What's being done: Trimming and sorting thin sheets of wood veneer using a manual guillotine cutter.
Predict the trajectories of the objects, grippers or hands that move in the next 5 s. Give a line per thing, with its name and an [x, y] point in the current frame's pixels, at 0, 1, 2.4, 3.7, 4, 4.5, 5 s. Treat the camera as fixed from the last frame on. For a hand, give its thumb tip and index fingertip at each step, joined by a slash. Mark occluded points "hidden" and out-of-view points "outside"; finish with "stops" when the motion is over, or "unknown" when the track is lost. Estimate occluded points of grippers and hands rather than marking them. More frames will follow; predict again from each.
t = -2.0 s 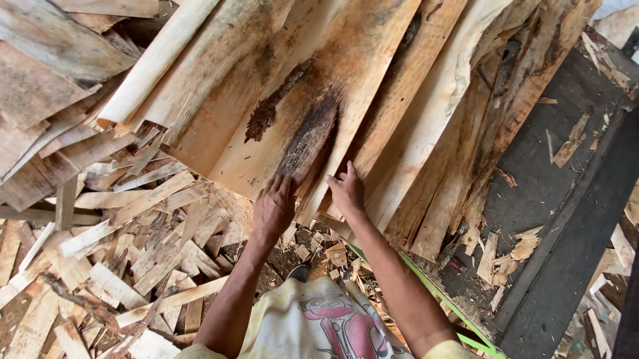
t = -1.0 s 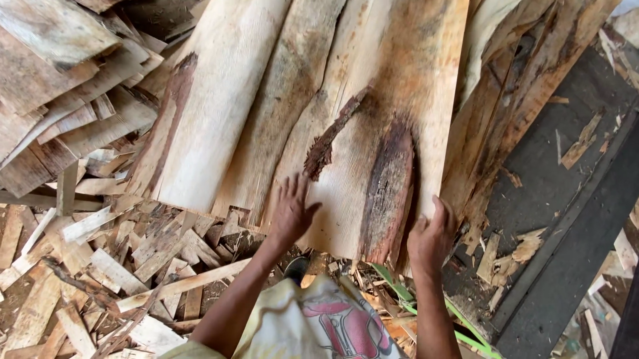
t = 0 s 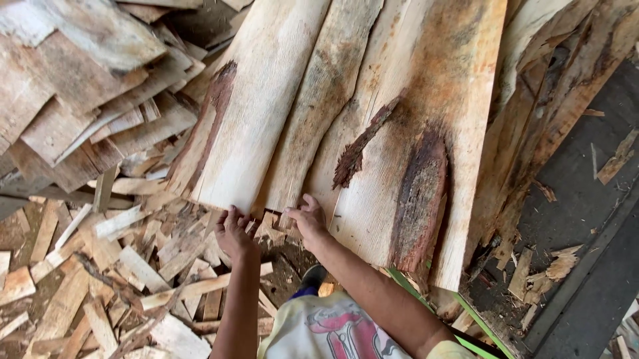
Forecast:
long narrow veneer strip: [324, 95] [371, 99] outside [614, 348] [625, 352] [629, 330] [613, 330]
left hand: [232, 211]/[232, 213] [259, 230]/[244, 226] outside outside outside outside/[516, 344] [509, 351]/[520, 330]
right hand: [286, 213]/[305, 198] [389, 202]/[405, 186] outside outside outside outside outside

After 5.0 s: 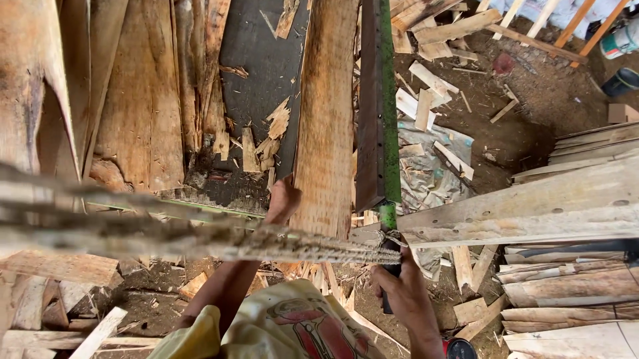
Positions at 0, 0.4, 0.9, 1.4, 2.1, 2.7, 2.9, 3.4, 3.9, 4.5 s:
long narrow veneer strip: [326, 120] [330, 113] [328, 108] [322, 113] [323, 107] [323, 107] [323, 110] [322, 108] [322, 102] [301, 107]
green guillotine blade arm with black handle: [380, 125] [373, 132] [376, 119] [375, 116] [366, 126] [369, 121] [377, 122] [364, 127] [358, 127] [374, 124]
left hand: [291, 192]/[293, 172] [293, 192]/[297, 173] [292, 200]/[294, 178] [287, 203]/[289, 181] [285, 197]/[289, 176] [285, 197]/[289, 176] [286, 191]/[290, 168] [285, 184]/[291, 163] [288, 180]/[292, 160] [274, 192]/[260, 172]
right hand: [372, 266]/[381, 254] [358, 274]/[375, 248] [369, 271]/[379, 251] [371, 264]/[377, 257] [347, 272]/[361, 254] [362, 266]/[373, 245] [374, 262]/[382, 249] [352, 265]/[369, 237] [340, 265]/[345, 258] [364, 269]/[372, 255]

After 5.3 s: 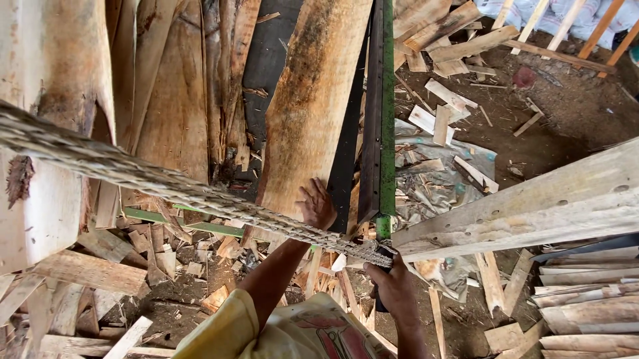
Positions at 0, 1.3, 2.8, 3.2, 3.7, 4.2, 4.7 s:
long narrow veneer strip: [310, 110] [310, 131] [326, 125] [325, 135] [326, 133] [323, 133] [321, 126]
green guillotine blade arm with black handle: [380, 130] [369, 137] [361, 131] [357, 134] [357, 136] [355, 144] [353, 141]
left hand: [330, 204]/[315, 180] [280, 215]/[276, 202] [287, 188]/[284, 169] [289, 184]/[286, 163] [294, 181]/[290, 161] stops
right hand: [366, 265]/[379, 249] [371, 258]/[379, 249] [373, 254]/[383, 237] [379, 262]/[385, 243] [368, 264]/[379, 243] [353, 254]/[358, 251] [361, 252]/[371, 237]

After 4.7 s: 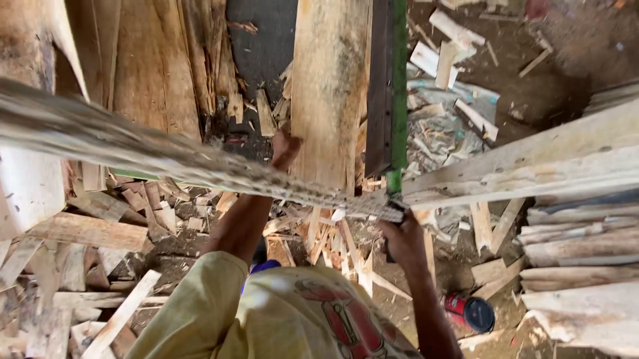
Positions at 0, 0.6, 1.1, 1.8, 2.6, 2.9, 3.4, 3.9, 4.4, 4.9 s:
long narrow veneer strip: [329, 80] [335, 83] [327, 87] [326, 87] [305, 124] [306, 135] [306, 115] [299, 103] [200, 86] [199, 79]
green guillotine blade arm with black handle: [389, 100] [406, 93] [383, 100] [403, 92] [408, 116] [419, 100] [419, 100] [419, 100] [418, 94] [403, 69]
left hand: [302, 143]/[294, 122] [301, 140]/[294, 118] [295, 141]/[294, 123] [302, 166]/[296, 146] [279, 182]/[272, 164] [275, 184]/[278, 176] [278, 167]/[281, 161] [295, 152]/[290, 146] [303, 142]/[298, 141] [247, 104]/[253, 109]
right hand: [379, 221]/[388, 205] [397, 223]/[402, 217] [371, 231]/[374, 226] [386, 233]/[394, 223] [402, 227]/[397, 215] [377, 228]/[367, 214] [333, 237]/[334, 229] [346, 249]/[343, 240] [416, 226]/[415, 210] [403, 234]/[400, 213]

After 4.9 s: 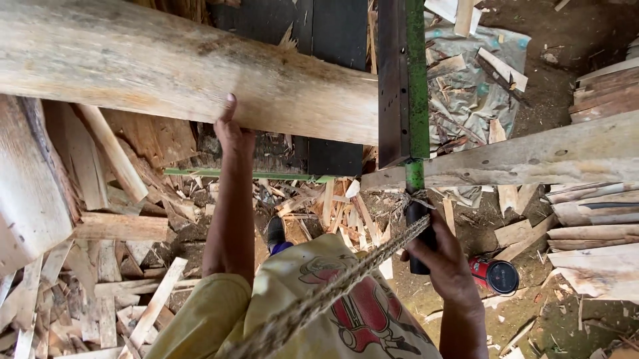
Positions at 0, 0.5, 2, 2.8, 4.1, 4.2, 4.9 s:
long narrow veneer strip: [180, 75] [166, 63] [173, 71] [258, 73] [295, 76] [289, 75] [259, 82]
green guillotine blade arm with black handle: [405, 95] [408, 89] [399, 92] [416, 84] [407, 65] [407, 63] [395, 64]
left hand: [236, 96]/[244, 100] [206, 85]/[204, 94] [214, 94]/[213, 95] [259, 118]/[256, 108] [267, 186]/[257, 168] [261, 184]/[251, 168] [258, 212]/[256, 206]
right hand: [415, 234]/[412, 208] [397, 230]/[412, 218] [386, 224]/[396, 214] [393, 232]/[405, 215] [393, 230]/[401, 220] stops

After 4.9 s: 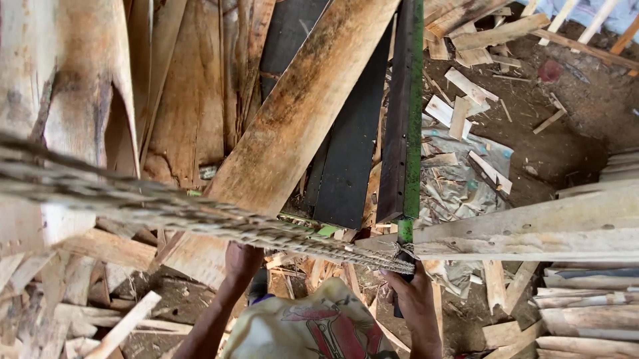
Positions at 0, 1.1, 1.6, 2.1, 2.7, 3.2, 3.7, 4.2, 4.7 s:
long narrow veneer strip: [290, 125] [210, 196] [117, 194] [81, 251] [174, 93] [335, 133] [344, 135] [348, 134] [349, 143]
left hand: [263, 236]/[262, 230] [216, 268]/[223, 258] [109, 339]/[114, 329] [102, 285]/[104, 274] [210, 217]/[210, 203] [291, 212]/[290, 196] [313, 239]/[314, 218] [320, 218]/[316, 208] [319, 212]/[314, 190]
right hand: [385, 272]/[395, 261] [414, 285]/[396, 273] [306, 245]/[326, 221] [290, 192]/[313, 179] [338, 229]/[338, 233] [352, 219]/[357, 220] [365, 251]/[372, 246] [362, 241]/[370, 238] [416, 271]/[405, 253]

